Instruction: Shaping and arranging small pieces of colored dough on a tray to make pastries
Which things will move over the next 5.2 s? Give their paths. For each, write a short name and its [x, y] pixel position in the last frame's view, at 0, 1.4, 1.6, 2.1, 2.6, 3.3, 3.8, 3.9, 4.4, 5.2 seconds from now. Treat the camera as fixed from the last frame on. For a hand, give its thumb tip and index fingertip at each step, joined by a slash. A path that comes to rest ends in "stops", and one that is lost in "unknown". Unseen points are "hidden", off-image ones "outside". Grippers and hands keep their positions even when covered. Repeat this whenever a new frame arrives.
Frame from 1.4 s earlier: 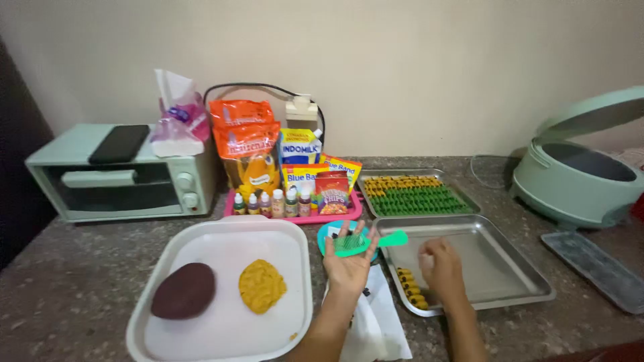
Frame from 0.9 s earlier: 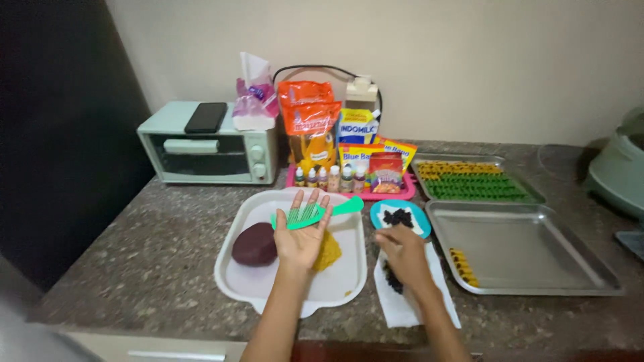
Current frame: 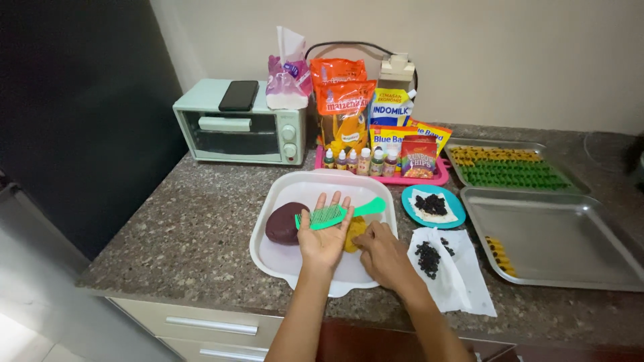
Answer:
right hand: [366, 251]/[356, 247] [370, 252]/[359, 246] [370, 253]/[360, 250] [365, 242]/[365, 241] [369, 251]/[368, 246] [376, 244]/[377, 246] [373, 242]/[371, 236] [374, 241]/[372, 237] [379, 247]/[374, 250] [378, 251]/[377, 257]

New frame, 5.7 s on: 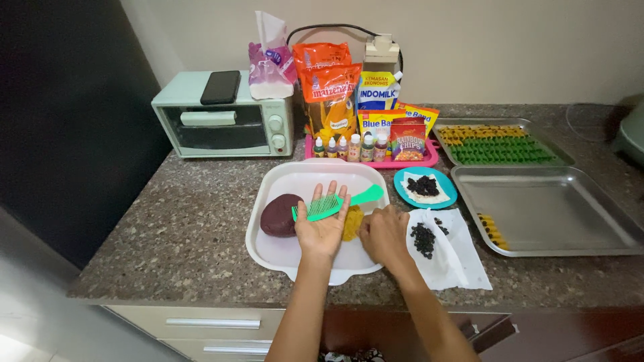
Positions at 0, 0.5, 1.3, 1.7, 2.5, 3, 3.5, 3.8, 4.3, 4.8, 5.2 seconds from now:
right hand: [363, 229]/[365, 235] [381, 235]/[373, 238] [372, 230]/[367, 234] [379, 230]/[373, 230] [377, 239]/[370, 241] [371, 232]/[366, 227] [370, 240]/[366, 245] [370, 233]/[365, 236] [371, 233]/[368, 229] [362, 221]/[361, 221] [353, 225]/[352, 224]

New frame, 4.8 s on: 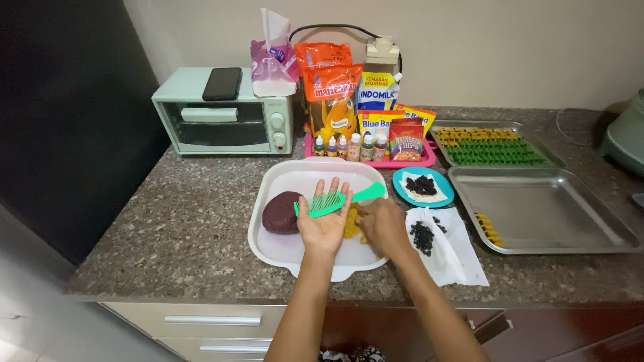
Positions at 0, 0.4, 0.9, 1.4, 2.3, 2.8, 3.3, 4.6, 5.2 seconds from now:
right hand: [363, 219]/[361, 219] [354, 222]/[353, 222] [364, 228]/[362, 225] [371, 237]/[368, 235] [369, 232]/[363, 229] [366, 245]/[358, 244] [370, 234]/[364, 234] [364, 215]/[370, 224] [366, 238]/[367, 244]

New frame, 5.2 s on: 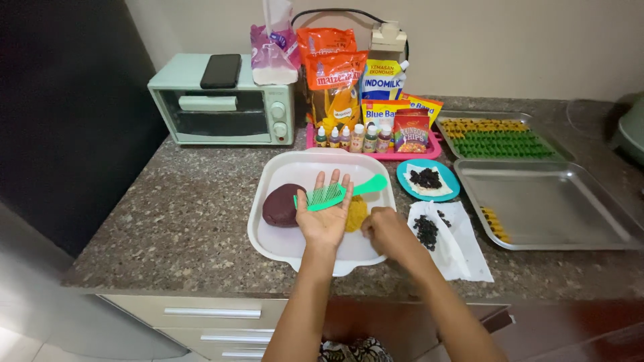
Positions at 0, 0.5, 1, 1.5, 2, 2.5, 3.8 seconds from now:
green plastic comb: [340, 195] [358, 199] [367, 201] [366, 202] [365, 205] [364, 203] [360, 206]
left hand: [300, 189]/[322, 174] [319, 182]/[347, 172] [313, 183]/[341, 164] [311, 186]/[321, 165] [319, 179]/[348, 173] [311, 177]/[341, 163] [315, 180]/[345, 172]
right hand: [369, 232]/[370, 238] [341, 219]/[340, 213] [308, 183]/[302, 159] [338, 175]/[335, 149] [340, 175]/[333, 169] [324, 177]/[323, 158] [341, 179]/[339, 160]

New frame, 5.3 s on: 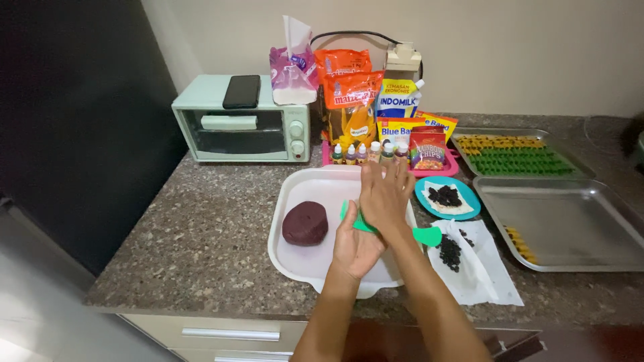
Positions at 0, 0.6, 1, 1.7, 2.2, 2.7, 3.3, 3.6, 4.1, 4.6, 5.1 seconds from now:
green plastic comb: [388, 227] [385, 223] [383, 225] [385, 227] [384, 226] [384, 227] [377, 230] [383, 236] [385, 243] [381, 241] [377, 238]
small piece of yellow dough: hidden [365, 212] [361, 220] [368, 214] [366, 215] [365, 215] [359, 223] [366, 230] [369, 239] [362, 235] [359, 234]
left hand: [352, 195]/[383, 190] [353, 201]/[369, 188] [347, 200]/[370, 191] [358, 203]/[377, 195] [356, 205]/[370, 194] [358, 205]/[372, 195] [347, 218]/[358, 203] [352, 222]/[363, 207] [353, 223]/[367, 209] [354, 228]/[365, 211] [350, 229]/[363, 213]
right hand: [364, 168]/[370, 163] [360, 218]/[360, 208] [363, 212]/[363, 202] [373, 183]/[372, 178] [369, 223]/[370, 216] [366, 222]/[366, 212] [394, 252]/[386, 241] [380, 253]/[377, 233] [383, 259]/[382, 235] [395, 257]/[397, 236] [414, 257]/[414, 236]

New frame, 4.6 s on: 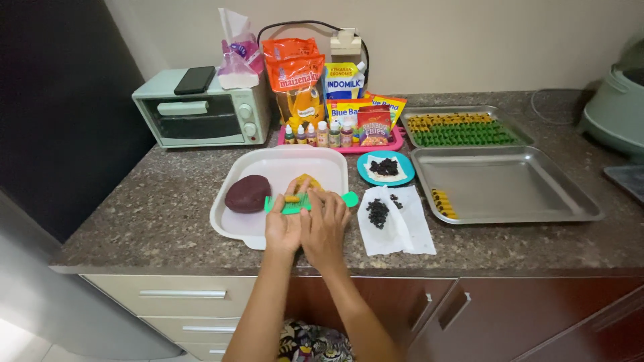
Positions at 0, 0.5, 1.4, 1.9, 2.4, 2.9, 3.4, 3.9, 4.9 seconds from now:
green plastic comb: [310, 204] [308, 203] [310, 197] [341, 195] stops
small piece of yellow dough: [292, 199] [290, 199] [292, 194] [324, 190] stops
left hand: [283, 192]/[296, 178] [280, 194]/[294, 180] [282, 189]/[296, 173] [312, 183]/[327, 169] stops
right hand: [303, 210]/[308, 192] [318, 207]/[320, 190] [385, 214]/[383, 209] [376, 229]/[379, 228] [380, 232]/[378, 228] [376, 230]/[375, 224] [378, 230]/[373, 227] [327, 187]/[324, 182] [317, 185]/[314, 180]

